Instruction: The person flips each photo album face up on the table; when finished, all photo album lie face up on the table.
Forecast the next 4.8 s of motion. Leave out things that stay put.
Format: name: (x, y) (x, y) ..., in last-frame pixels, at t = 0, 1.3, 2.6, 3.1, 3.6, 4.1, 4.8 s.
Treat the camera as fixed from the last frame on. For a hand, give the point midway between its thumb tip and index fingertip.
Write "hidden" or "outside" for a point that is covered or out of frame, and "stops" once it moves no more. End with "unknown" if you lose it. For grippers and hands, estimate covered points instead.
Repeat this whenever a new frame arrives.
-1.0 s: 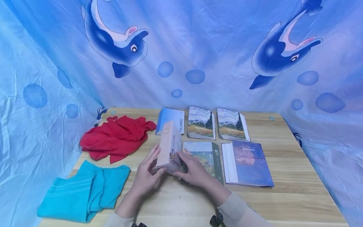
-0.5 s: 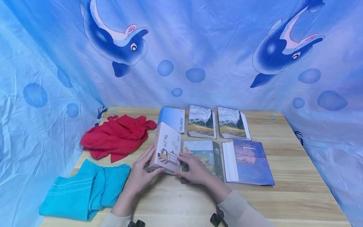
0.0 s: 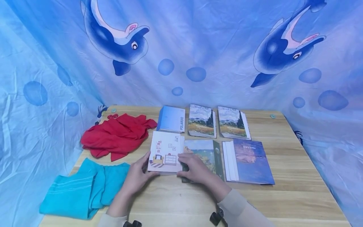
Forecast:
left hand: (152, 161) (155, 161) (203, 172) (206, 173) (206, 168) stops
right hand: (173, 167) (181, 164) (219, 167) (214, 175) (214, 174) (215, 172) (215, 166)

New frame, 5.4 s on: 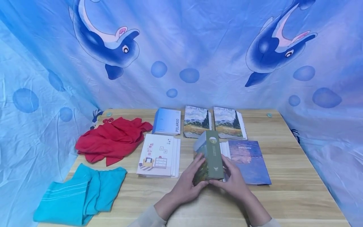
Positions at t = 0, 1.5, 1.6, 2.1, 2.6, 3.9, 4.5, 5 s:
green photo album with coastal painting cover: (208, 156) (198, 155) (198, 156) (197, 159) (198, 159) (196, 159) stops
left hand: (205, 171) (190, 165) (189, 166) (184, 169) (186, 168) (209, 165) (229, 167) (243, 168)
right hand: (210, 167) (200, 171) (201, 171) (205, 169) (205, 171) (251, 163) (259, 166) (259, 172)

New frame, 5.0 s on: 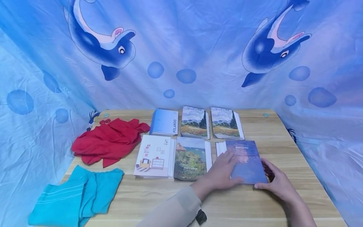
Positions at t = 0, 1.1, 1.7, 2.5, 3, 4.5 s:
blue-purple photo album: (243, 162) (244, 161) (244, 158) (244, 155) (242, 153) (231, 156)
left hand: (240, 168) (249, 172) (248, 169) (247, 167) (242, 166) (223, 161)
right hand: (256, 172) (257, 173) (258, 171) (256, 170) (247, 164) (237, 166)

